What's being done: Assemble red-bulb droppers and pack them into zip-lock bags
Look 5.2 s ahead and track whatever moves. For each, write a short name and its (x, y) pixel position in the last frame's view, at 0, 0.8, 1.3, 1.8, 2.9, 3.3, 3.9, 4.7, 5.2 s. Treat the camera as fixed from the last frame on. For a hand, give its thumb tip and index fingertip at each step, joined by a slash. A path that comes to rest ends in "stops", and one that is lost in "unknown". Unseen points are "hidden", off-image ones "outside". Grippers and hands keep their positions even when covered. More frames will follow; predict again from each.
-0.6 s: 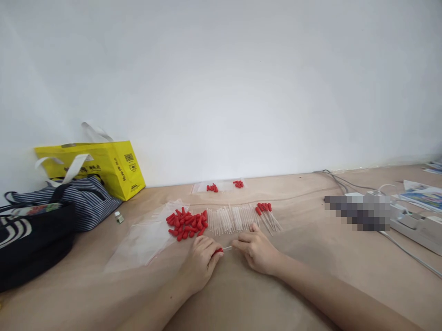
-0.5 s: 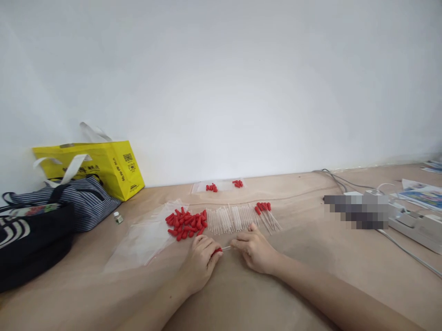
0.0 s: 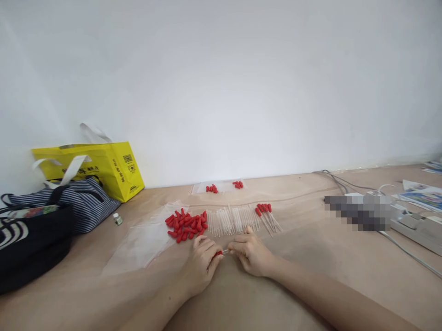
red rubber bulb: (218, 254) (259, 210) (258, 210) (258, 210) (258, 210) (258, 210) (258, 210) hidden hidden
clear glass dropper tube: (227, 251) (264, 220) hidden hidden (266, 224) (266, 224) (266, 224) hidden hidden
red rubber bulb: hidden hidden hidden (208, 246) (216, 247) (219, 254) (220, 257) (260, 205) (259, 209)
clear glass dropper tube: hidden hidden hidden hidden (229, 247) (231, 252) (231, 255) (268, 217) (267, 219)
left hand: (221, 253)/(222, 260) (202, 237)/(203, 232) (200, 234)/(200, 236) (210, 247)/(213, 246) (218, 248)/(222, 249) (222, 254)/(224, 259) (223, 257)/(225, 263) (211, 246)/(210, 226) (205, 241)/(206, 234)
right hand: (236, 250)/(233, 257) (266, 215)/(263, 215) (260, 216)/(261, 218) (257, 215)/(259, 216) (240, 252)/(230, 250) (244, 252)/(239, 257) (237, 255)/(233, 261) (267, 215)/(264, 213) (267, 212)/(266, 213)

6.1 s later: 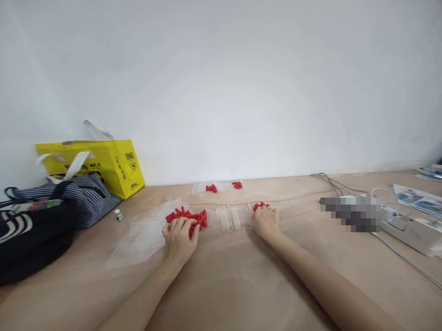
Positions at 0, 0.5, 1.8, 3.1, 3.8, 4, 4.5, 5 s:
red rubber bulb: (193, 227) (218, 248) (218, 245) (220, 250) (261, 207) (260, 207) hidden hidden
clear glass dropper tube: hidden (242, 242) (230, 244) (232, 247) (268, 216) (267, 217) hidden hidden
left hand: (197, 226)/(198, 227) (219, 252)/(220, 246) (222, 243)/(224, 247) (226, 249)/(226, 254) (207, 239)/(209, 230) (205, 238)/(206, 230) (202, 236)/(203, 228) (199, 216)/(198, 213)
right hand: (257, 215)/(257, 214) (249, 242)/(251, 243) (237, 244)/(234, 251) (238, 249)/(231, 252) (267, 213)/(266, 214) (266, 214)/(265, 215) (252, 209)/(253, 213) (252, 211)/(252, 212)

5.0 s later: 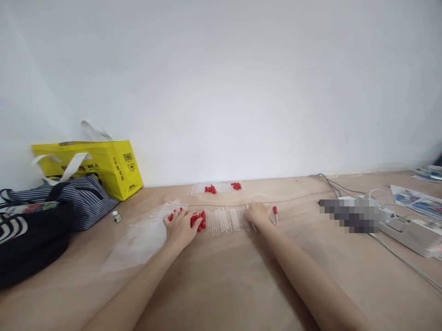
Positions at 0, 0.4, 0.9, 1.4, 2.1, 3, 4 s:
red rubber bulb: hidden (193, 224) (215, 258) (217, 245) (221, 254) (242, 213) (271, 210)
clear glass dropper tube: hidden (249, 210) (239, 238) (230, 243) (231, 253) (254, 218) (276, 223)
left hand: (198, 217)/(197, 215) (199, 221)/(201, 220) (216, 259)/(221, 252) (221, 246)/(222, 249) (224, 255)/(225, 260) (214, 246)/(216, 231) (209, 247)/(213, 242)
right hand: (251, 212)/(251, 213) (253, 216)/(253, 219) (250, 242)/(239, 240) (240, 247)/(235, 249) (240, 255)/(237, 262) (257, 223)/(252, 223) (277, 215)/(278, 214)

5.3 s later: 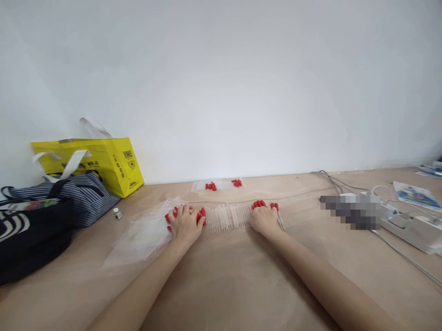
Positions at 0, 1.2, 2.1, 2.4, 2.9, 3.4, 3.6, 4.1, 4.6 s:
red rubber bulb: hidden (211, 249) (215, 244) (215, 246) (217, 256) (218, 258) (217, 253) (249, 206) (250, 207)
clear glass dropper tube: hidden (236, 246) (230, 243) (228, 246) (229, 253) (229, 256) (229, 250) (257, 215) (255, 218)
left hand: (201, 217)/(198, 216) (206, 251)/(208, 248) (218, 245)/(219, 247) (219, 247)/(220, 251) (221, 254)/(222, 260) (224, 256)/(224, 262) (223, 254)/(223, 257) (207, 241)/(205, 225) (204, 235)/(203, 231)
right hand: (256, 215)/(255, 216) (244, 247)/(246, 242) (238, 244)/(234, 249) (235, 248)/(232, 255) (236, 254)/(233, 259) (234, 254)/(230, 260) (235, 251)/(229, 253) (257, 217)/(253, 215) (256, 216)/(253, 216)

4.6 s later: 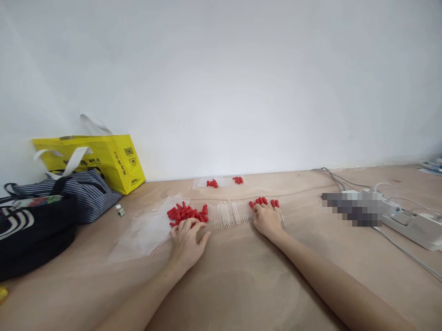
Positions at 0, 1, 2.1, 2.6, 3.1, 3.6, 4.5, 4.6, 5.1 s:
red rubber bulb: hidden (219, 214) (220, 242) (224, 252) (223, 252) (245, 207) (250, 203) stops
clear glass dropper tube: hidden (247, 205) (231, 242) (234, 250) (234, 249) (254, 215) hidden hidden hidden
red rubber bulb: hidden hidden hidden hidden hidden hidden hidden (191, 211) (212, 227)
left hand: (206, 231)/(205, 227) (217, 215)/(215, 218) (222, 243)/(225, 249) (226, 253)/(229, 258) (227, 251)/(228, 258) (213, 237)/(212, 219) (196, 210)/(192, 212) (197, 209)/(193, 212) (214, 227)/(214, 228)
right hand: (257, 213)/(255, 213) (251, 207)/(252, 209) (241, 247)/(234, 249) (244, 250)/(240, 256) (239, 250)/(234, 253) (253, 217)/(249, 216) (251, 208)/(253, 210) (251, 209)/(252, 210) (251, 213)/(248, 213)

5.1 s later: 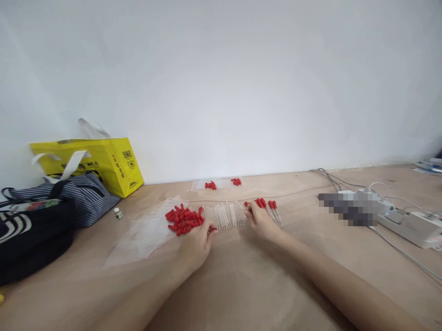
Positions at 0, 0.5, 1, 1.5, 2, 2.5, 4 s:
red rubber bulb: (211, 229) (218, 244) (218, 244) (218, 255) (219, 250) (248, 205) (248, 204)
clear glass dropper tube: (247, 213) (233, 241) (231, 244) (232, 250) (231, 247) (256, 213) hidden
left hand: (212, 229)/(213, 230) (222, 246)/(224, 245) (222, 244)/(225, 248) (227, 252)/(226, 259) (227, 250)/(227, 256) (209, 236)/(210, 229) (211, 228)/(216, 230)
right hand: (249, 214)/(246, 214) (246, 245)/(233, 242) (242, 248)/(234, 251) (245, 250)/(237, 255) (238, 250)/(234, 252) (258, 210)/(254, 212) (249, 211)/(249, 213)

